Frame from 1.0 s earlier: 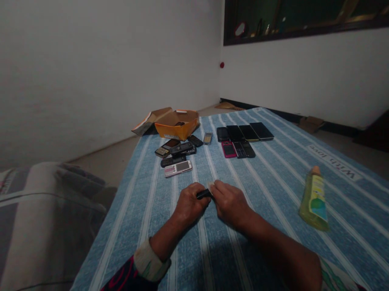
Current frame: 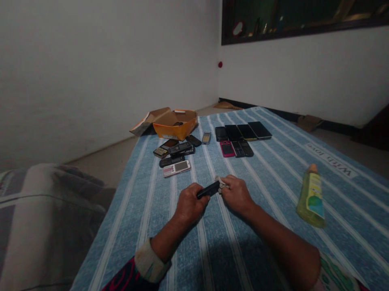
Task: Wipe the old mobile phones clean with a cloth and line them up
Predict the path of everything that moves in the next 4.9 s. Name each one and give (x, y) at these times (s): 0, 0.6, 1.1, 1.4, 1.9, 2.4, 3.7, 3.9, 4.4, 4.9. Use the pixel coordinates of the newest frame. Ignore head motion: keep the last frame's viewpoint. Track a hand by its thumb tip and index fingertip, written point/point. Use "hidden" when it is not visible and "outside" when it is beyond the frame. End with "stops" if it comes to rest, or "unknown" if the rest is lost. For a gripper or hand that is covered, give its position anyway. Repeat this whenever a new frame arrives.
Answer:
black keypad phone: (208, 190) (206, 188) (205, 188) (207, 186) (205, 187) (198, 192) (198, 190) (201, 189) (199, 193) (201, 193)
off-white cleaning cloth: (221, 184) (215, 185) (212, 186) (217, 184) (211, 184) (208, 192) (210, 188) (215, 186) (209, 189) (213, 189)
left hand: (206, 197)/(205, 199) (208, 192)/(207, 196) (209, 190)/(210, 193) (211, 189)/(210, 191) (212, 189)/(212, 188) (199, 196)/(199, 198) (206, 193)/(205, 190) (205, 194)/(203, 191) (202, 198)/(202, 197) (200, 199)/(201, 199)
right hand: (225, 188)/(219, 191) (221, 191)/(206, 181) (220, 192)/(205, 179) (222, 188)/(210, 185) (220, 191)/(204, 181) (214, 198)/(201, 191) (216, 194)/(205, 184) (221, 193)/(210, 183) (216, 195)/(205, 185) (219, 193)/(208, 186)

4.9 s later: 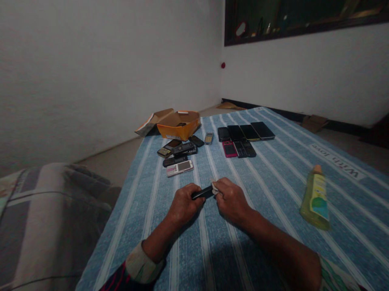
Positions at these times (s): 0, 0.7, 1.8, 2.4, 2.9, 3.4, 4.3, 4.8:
black keypad phone: (203, 192) (205, 191) (211, 199) (259, 162) (258, 144) (258, 145) stops
off-white cleaning cloth: (215, 188) (218, 186) (243, 194) (238, 219) (243, 221) (240, 221) (235, 220) (236, 219)
left hand: (203, 199)/(203, 198) (203, 198)/(203, 198) (206, 212)/(201, 206) (255, 169)/(246, 167) (265, 153)/(258, 149) (267, 153)/(257, 150) (247, 167)/(245, 169) (257, 162)/(260, 161)
right hand: (221, 193)/(210, 186) (222, 191)/(211, 185) (248, 198)/(237, 198) (247, 225)/(236, 228) (241, 227)/(232, 229) (240, 228)/(232, 230) (242, 226)/(228, 226) (241, 224)/(228, 225)

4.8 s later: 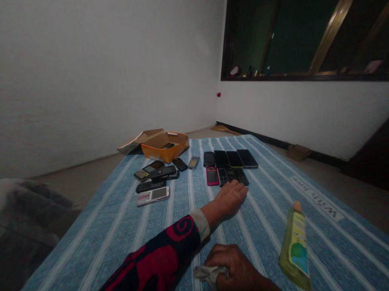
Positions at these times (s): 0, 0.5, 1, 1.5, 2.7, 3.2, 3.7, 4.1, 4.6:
dark gray rounded keypad phone: (163, 171) (163, 171) (163, 171) (163, 171) (168, 176) (192, 226) (192, 232) stops
off-white cleaning cloth: (210, 274) (206, 274) (211, 281) (212, 279) (193, 264) (213, 224) (217, 212) stops
left hand: (241, 196)/(245, 195) (242, 185)/(249, 185) (222, 204)/(227, 201) (142, 219)/(150, 205) (160, 185)/(165, 172) (186, 237)/(186, 212) (184, 258)/(184, 222) (186, 250)/(185, 232) (188, 250)/(187, 237)
right hand: (216, 282)/(200, 282) (209, 288)/(197, 278) (217, 289)/outside (215, 285)/outside (197, 268)/(185, 274) (214, 228)/(207, 223) (221, 217)/(212, 208) (218, 219)/(208, 208) (218, 217)/(209, 208)

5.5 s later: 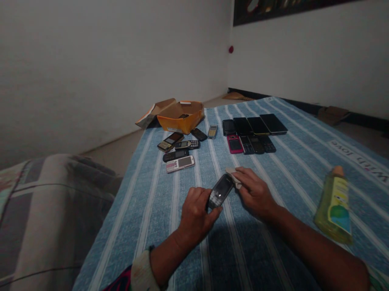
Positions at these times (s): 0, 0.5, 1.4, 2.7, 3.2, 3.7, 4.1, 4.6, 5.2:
off-white cleaning cloth: (235, 179) (220, 180) (211, 195) (212, 194) (221, 188) (214, 194) (214, 195) (241, 177) (242, 190)
left hand: (218, 206)/(214, 196) (219, 207)/(214, 197) (214, 204)/(208, 185) (212, 204)/(207, 186) (213, 206)/(207, 186) (212, 204)/(206, 185) (213, 205)/(208, 186) (218, 205)/(213, 188) (248, 199)/(242, 184)
right hand: (242, 185)/(230, 174) (231, 193)/(217, 184) (218, 206)/(209, 201) (219, 207)/(209, 202) (228, 192)/(214, 189) (220, 208)/(209, 202) (222, 205)/(211, 200) (241, 183)/(235, 167) (244, 198)/(239, 180)

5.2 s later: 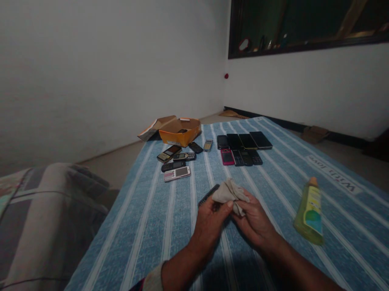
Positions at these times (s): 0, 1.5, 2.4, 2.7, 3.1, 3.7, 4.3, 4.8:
off-white cleaning cloth: (230, 196) (233, 196) (228, 194) (227, 191) (227, 191) (228, 185) (234, 185) (230, 178)
yellow-green spray bottle: (310, 213) (310, 213) (304, 209) (307, 207) (283, 208) (284, 209) (288, 214) (292, 219)
left hand: (235, 202)/(231, 190) (239, 199)/(236, 194) (231, 197)/(228, 193) (228, 193)/(227, 190) (225, 192)/(225, 191) (229, 186)/(227, 188) (233, 184)/(233, 185) (232, 178)/(229, 179)
right hand: (233, 202)/(229, 187) (232, 197)/(231, 196) (299, 179)/(315, 173) (287, 174)/(301, 158) (266, 186)/(264, 166) (266, 187)/(268, 167) (264, 187)/(260, 164) (267, 186)/(263, 164)

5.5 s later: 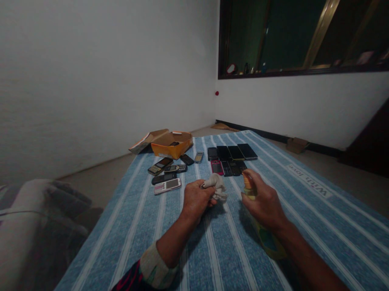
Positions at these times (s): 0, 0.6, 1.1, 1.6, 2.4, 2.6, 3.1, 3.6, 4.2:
dark gray rounded keypad phone: (204, 201) (204, 201) (204, 201) (204, 201) (204, 201) (204, 201) (204, 201) (202, 208) (197, 216)
off-white cleaning cloth: (216, 188) (214, 189) (217, 194) (214, 202) (209, 210) (209, 210) (212, 215) (223, 204) (203, 211)
yellow-green spray bottle: (264, 220) (274, 219) (290, 225) stops
left hand: (217, 189)/(215, 189) (215, 190)/(213, 190) (219, 195)/(216, 195) (217, 204)/(215, 201) (207, 208)/(207, 205) (205, 206)/(203, 208) (209, 212)/(208, 215) (202, 210)/(197, 205) (200, 225)/(196, 222)
right hand: (248, 193)/(242, 171) (264, 184)/(269, 167) (272, 190)/(275, 185) (218, 199)/(217, 205) (212, 211)/(208, 206) (211, 211)/(209, 206) (210, 217)/(210, 202) (219, 204)/(218, 197) (203, 217)/(195, 210)

